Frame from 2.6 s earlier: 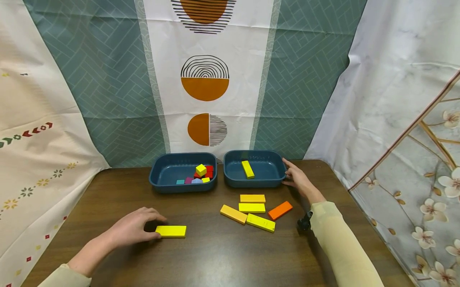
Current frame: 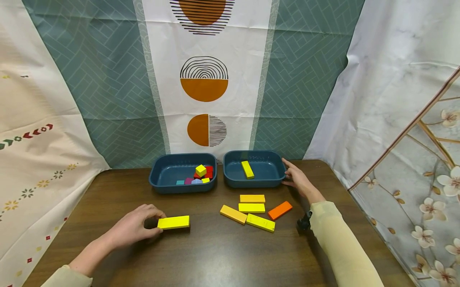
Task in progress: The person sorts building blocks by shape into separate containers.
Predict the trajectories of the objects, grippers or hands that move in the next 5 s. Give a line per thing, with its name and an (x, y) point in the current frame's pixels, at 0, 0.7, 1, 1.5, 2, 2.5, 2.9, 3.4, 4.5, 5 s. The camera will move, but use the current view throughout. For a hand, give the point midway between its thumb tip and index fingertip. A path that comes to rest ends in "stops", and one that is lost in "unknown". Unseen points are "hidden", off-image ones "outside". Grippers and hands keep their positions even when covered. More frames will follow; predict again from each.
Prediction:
yellow rectangular block: (174, 222) (187, 203) (196, 196) (208, 183) (217, 175) (225, 168) (229, 165) (234, 162) (242, 162) (242, 171)
left hand: (161, 227) (174, 208) (183, 200) (196, 187) (205, 179) (213, 172) (218, 169) (223, 166) (232, 165) (234, 164)

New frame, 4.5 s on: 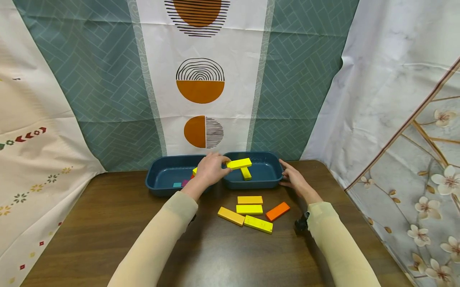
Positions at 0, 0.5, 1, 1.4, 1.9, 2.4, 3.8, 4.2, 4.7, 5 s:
yellow rectangular block: (239, 163) (239, 173) stops
left hand: (229, 167) (231, 166) (232, 162) (234, 161) (237, 163) (233, 179) (220, 212) stops

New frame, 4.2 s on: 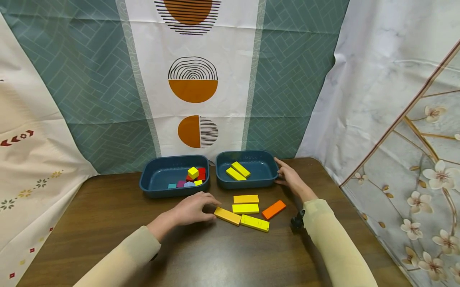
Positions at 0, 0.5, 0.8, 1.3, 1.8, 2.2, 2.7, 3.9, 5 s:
light orange rectangular block: (228, 216) (228, 216) (227, 216) (228, 216) (228, 216) (228, 216) (229, 215) (231, 196) (227, 169)
left hand: (216, 212) (219, 214) (219, 214) (219, 214) (218, 214) (218, 214) (219, 213) (219, 198) (217, 174)

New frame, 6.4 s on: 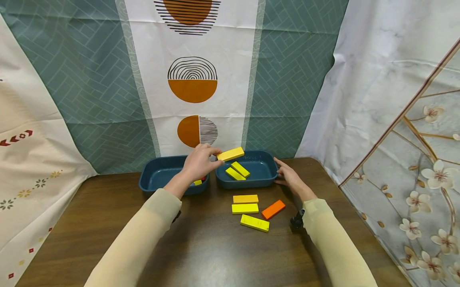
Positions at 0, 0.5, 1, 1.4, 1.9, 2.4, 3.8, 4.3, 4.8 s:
light orange rectangular block: (231, 155) (233, 159) (236, 163) (236, 168) (231, 178) stops
left hand: (221, 159) (224, 163) (226, 167) (228, 165) (227, 160) (239, 173) (244, 220) stops

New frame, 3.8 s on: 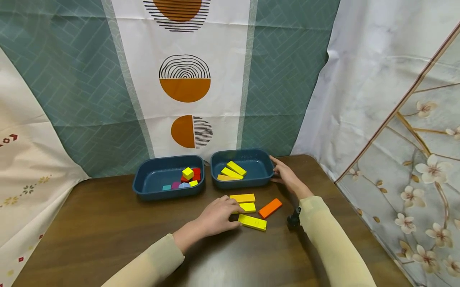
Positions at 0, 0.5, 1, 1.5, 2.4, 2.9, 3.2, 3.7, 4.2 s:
yellow rectangular block: (252, 222) (252, 222) (253, 223) (253, 225) (252, 225) (252, 223) (250, 217) (247, 212) (246, 207)
left hand: (241, 220) (243, 221) (242, 223) (242, 224) (241, 225) (240, 223) (239, 218) (236, 214) (234, 208)

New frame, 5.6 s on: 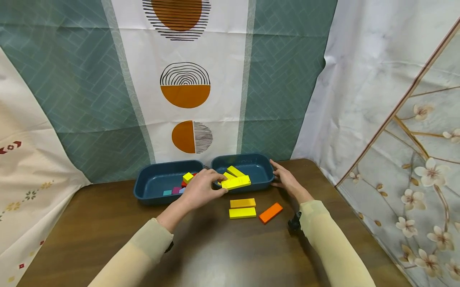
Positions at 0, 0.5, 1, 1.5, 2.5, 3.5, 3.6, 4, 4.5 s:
yellow rectangular block: (236, 183) (234, 176) (231, 168) (232, 166) (252, 177) stops
left hand: (225, 186) (223, 179) (222, 172) (223, 170) (226, 168) (241, 173) (242, 175) (246, 179) (247, 185)

